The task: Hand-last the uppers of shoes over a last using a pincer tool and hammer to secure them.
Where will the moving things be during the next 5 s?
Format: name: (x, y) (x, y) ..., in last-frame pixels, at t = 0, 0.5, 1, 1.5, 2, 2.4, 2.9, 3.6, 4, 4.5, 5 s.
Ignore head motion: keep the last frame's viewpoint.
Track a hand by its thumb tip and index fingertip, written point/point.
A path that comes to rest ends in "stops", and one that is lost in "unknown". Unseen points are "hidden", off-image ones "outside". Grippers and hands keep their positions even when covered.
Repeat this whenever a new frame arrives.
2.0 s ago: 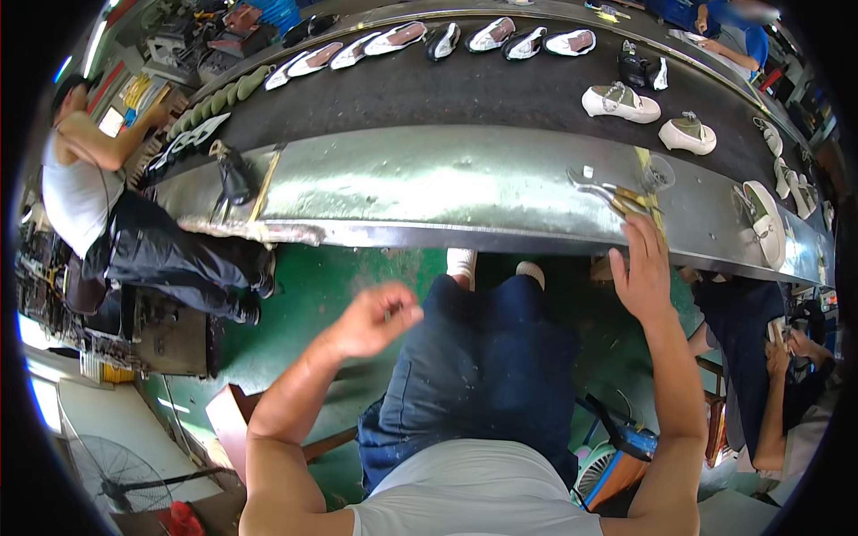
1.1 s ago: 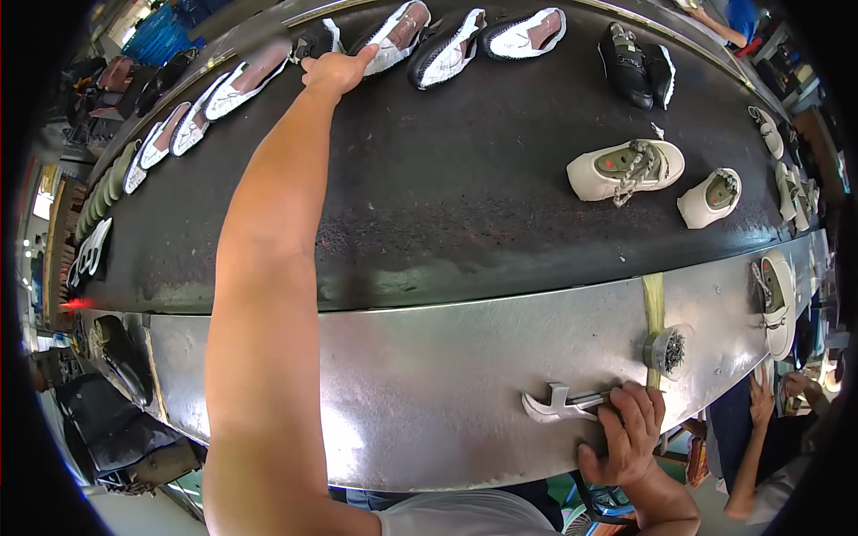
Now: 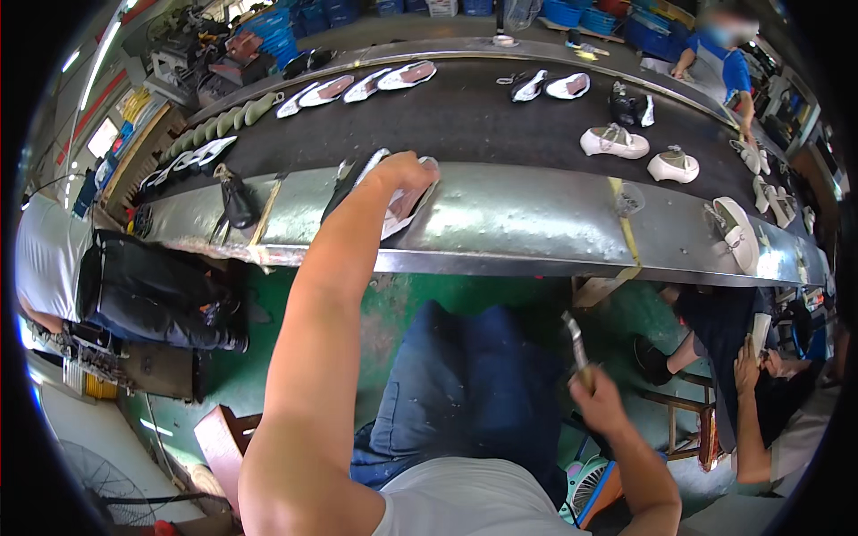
metal lasting pincers: (579, 351) (550, 394) (507, 420) (513, 398) (507, 394) (517, 399) (534, 373) (508, 427) (500, 424) (520, 403) (529, 382)
black loafer on green last: (410, 198) (471, 371) (472, 412) (480, 408) (480, 405) (481, 402) (494, 402) (500, 400) (492, 391) (500, 394) (498, 396)
left hand: (430, 180)/(406, 166) (482, 361)/(474, 307) (478, 392)/(477, 357) (484, 375)/(486, 351) (480, 371)/(488, 348) (483, 361)/(487, 344) (483, 405)/(483, 374) (480, 438)/(469, 394) (462, 391)/(468, 387) (484, 405)/(481, 380) (491, 415)/(504, 392)
right hand: (575, 386)/(579, 367) (547, 423)/(541, 417) (510, 447)/(500, 441) (519, 419)/(514, 426) (517, 416)/(523, 406) (523, 425)/(521, 424) (509, 403)/(533, 390) (533, 438)/(530, 415) (518, 440)/(519, 422) (545, 421)/(542, 402) (532, 407)/(541, 401)

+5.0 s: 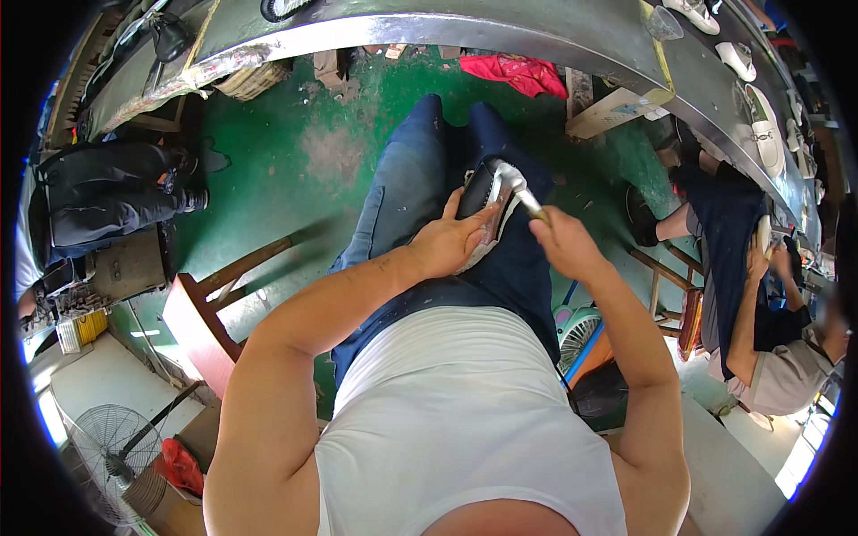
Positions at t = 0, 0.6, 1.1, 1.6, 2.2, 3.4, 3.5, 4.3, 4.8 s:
metal lasting pincers: (526, 196) (507, 228) (551, 227) (501, 245) (496, 236) (492, 220) (491, 222) (509, 273) (515, 272)
black loafer on green last: (487, 212) (485, 214) (461, 214) (473, 225) (473, 224) (478, 224) (477, 226) (464, 155) (474, 152)
left hand: (477, 235)/(493, 207) (465, 253)/(456, 192) (504, 157)/(473, 111) (448, 208)/(458, 198) (467, 207)/(457, 188) (472, 261)/(450, 203) (472, 260)/(449, 202) (419, 124)/(486, 139) (429, 122)/(492, 141)
right hand: (529, 228)/(538, 224) (518, 256)/(529, 262) (550, 253)/(541, 255) (520, 270)/(523, 240) (502, 269)/(507, 270) (505, 250)/(517, 249) (504, 252)/(516, 251) (528, 287)/(539, 258) (515, 192)/(516, 171)

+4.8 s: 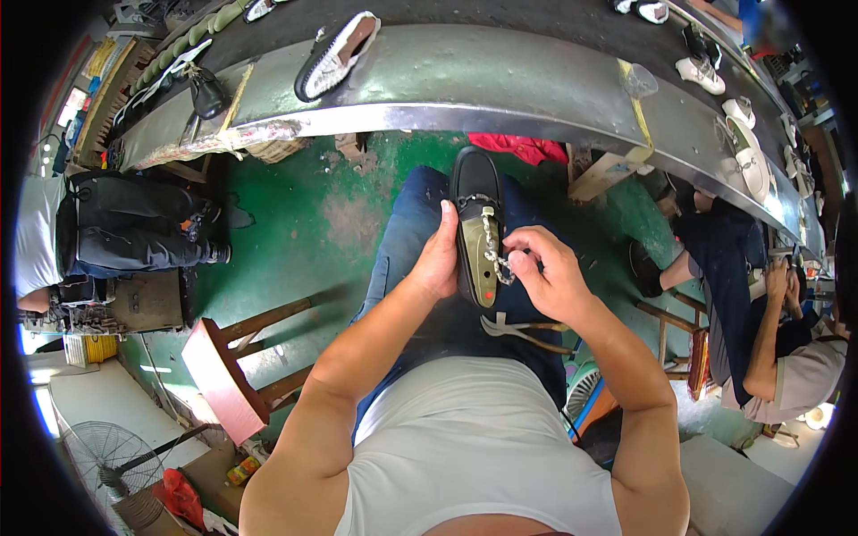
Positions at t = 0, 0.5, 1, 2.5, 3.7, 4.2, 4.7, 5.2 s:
metal lasting pincers: (520, 330) (520, 330) (520, 330) (520, 330) (520, 330) (525, 322) (510, 284) (497, 268)
black loafer on green last: (477, 225) (482, 244) (473, 235) (431, 287) (488, 9) (488, 9) hidden hidden
black loafer on green last: (337, 56) (337, 56) (337, 56) (337, 56) (310, 72) (457, 267) (473, 287) (469, 285)
left hand: (439, 200)/(493, 215) (462, 225)/(481, 226) (431, 202)/(482, 207) (426, 284)/(420, 249) (343, 18)/(335, 18) (454, 222)/(452, 197) (478, 248)/(480, 221) (470, 245)/(475, 223)
right hand: (511, 259)/(512, 241) (502, 248)/(516, 250) (504, 278)/(497, 225) (511, 239)/(520, 202) (558, 159)/(579, 131) (540, 350)/(539, 322) (507, 315)/(504, 311) (496, 294)/(501, 288)

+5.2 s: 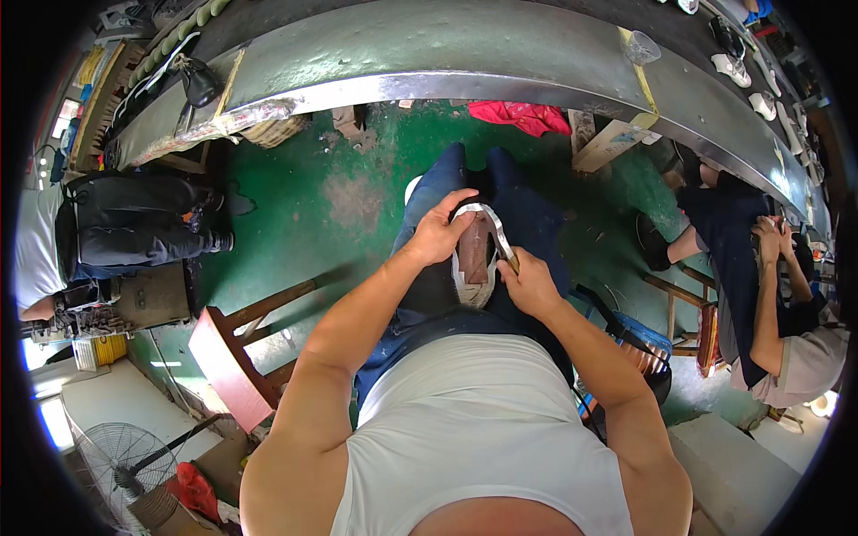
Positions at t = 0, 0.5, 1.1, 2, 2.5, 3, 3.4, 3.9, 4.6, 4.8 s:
metal lasting pincers: (501, 239) (510, 249) (521, 213) (501, 275) (512, 251) (538, 239) (515, 231) (529, 255) (551, 245) (555, 246)
black loafer on green last: (473, 257) (472, 257) (479, 255) (493, 254) (495, 246) (492, 245) (489, 251) (495, 243) (489, 223) (488, 249)
left hand: (473, 216)/(478, 193) (473, 209)/(476, 194) (471, 248)/(473, 227) (463, 241)/(480, 244) (468, 237)/(471, 230) (488, 257)/(493, 224) (475, 268)/(459, 240) (480, 293)/(469, 231) (483, 219)/(464, 171) (507, 198)/(491, 188)
right hand: (501, 265)/(507, 259) (512, 278)/(518, 275) (494, 246)/(522, 239) (529, 296)/(528, 280) (531, 275)/(534, 260) (544, 264)/(551, 266) (521, 248)/(535, 255) (529, 280)/(534, 283) (554, 262)/(542, 268) (551, 277)/(545, 274)

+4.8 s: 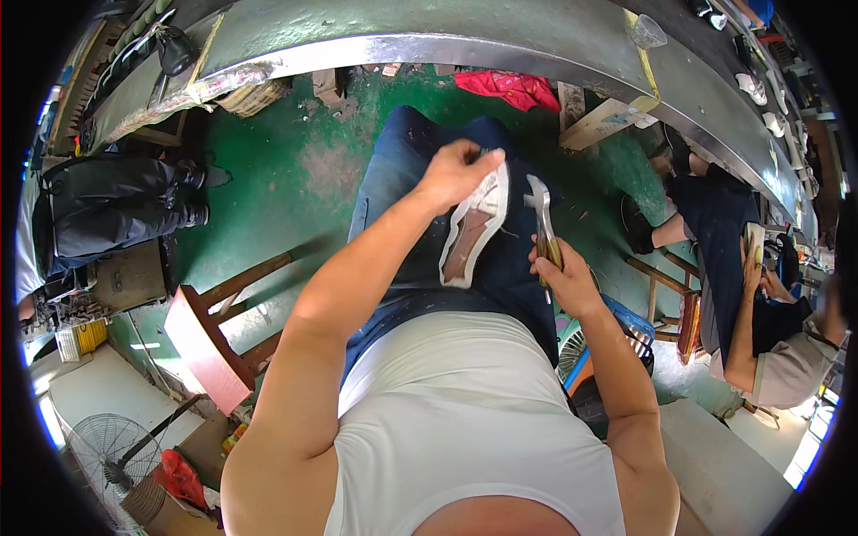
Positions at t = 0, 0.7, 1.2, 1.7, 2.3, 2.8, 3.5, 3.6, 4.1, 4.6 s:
metal lasting pincers: (544, 224) (509, 250) (514, 233) (491, 253) (497, 206) (507, 275) (518, 262) (508, 245) (487, 268) (506, 274)
black loafer on green last: (473, 222) (477, 236) (486, 236) (475, 235) (480, 239) (478, 238) (484, 235) (487, 235) (484, 233) (487, 66)
left hand: (497, 170)/(479, 159) (465, 218)/(453, 226) (470, 207)/(471, 212) (475, 207)/(470, 202) (488, 214)/(455, 207) (494, 218)/(466, 210) (485, 248)/(461, 201) (485, 251)/(458, 200) (480, 268)/(453, 210) (436, 52)/(495, 61)
right hand: (539, 255)/(533, 252) (517, 278)/(519, 272) (533, 252)/(541, 256) (495, 267)/(494, 275) (512, 217)/(523, 229) (528, 289)/(534, 280) (535, 277)/(540, 292) (524, 269)/(531, 275) (512, 281)/(524, 284) (522, 295)/(533, 291)

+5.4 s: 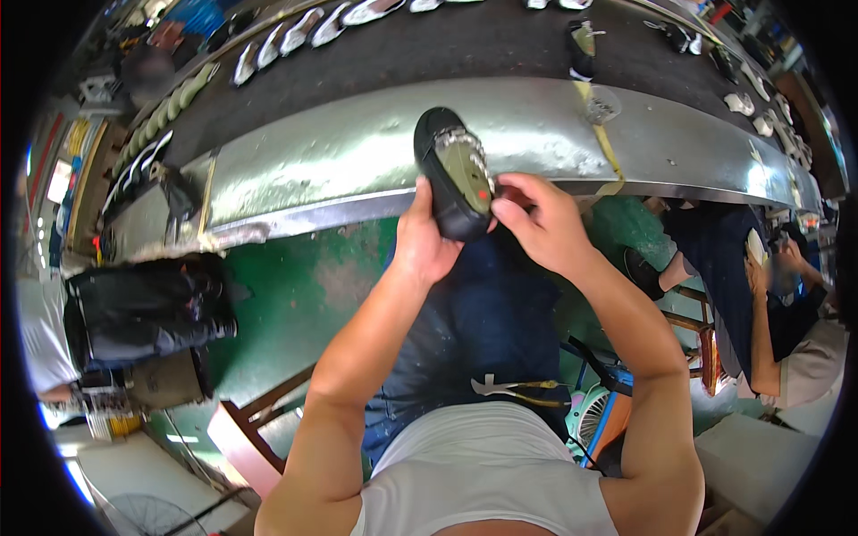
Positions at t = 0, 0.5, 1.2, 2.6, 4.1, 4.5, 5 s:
metal lasting pincers: (512, 390) (512, 390) (512, 390) hidden (514, 373) (510, 334) (489, 310)
black loafer on green last: (454, 174) (506, 154) (574, 44) (596, 49) stops
black loafer with white lining: (371, 11) (371, 11) (371, 11) (403, 10) (365, 196) (450, 352) (449, 351)
black loafer with white lining: (330, 24) (330, 24) (330, 24) (366, 12) (309, 143) stops
left hand: (416, 178)/(464, 168) (470, 140)/(505, 148) (374, 66)/(364, 66) (396, 20)/(368, 29) (388, 143)/(375, 125) (445, 319)/(439, 288) (441, 315)/(439, 289)
right hand: (500, 208)/(499, 196) (567, 152)/(564, 155) (580, 53)/(590, 47) (644, 120)/(652, 107) (530, 407)/(528, 381) (504, 382)/(500, 377) (486, 351)/(490, 343)

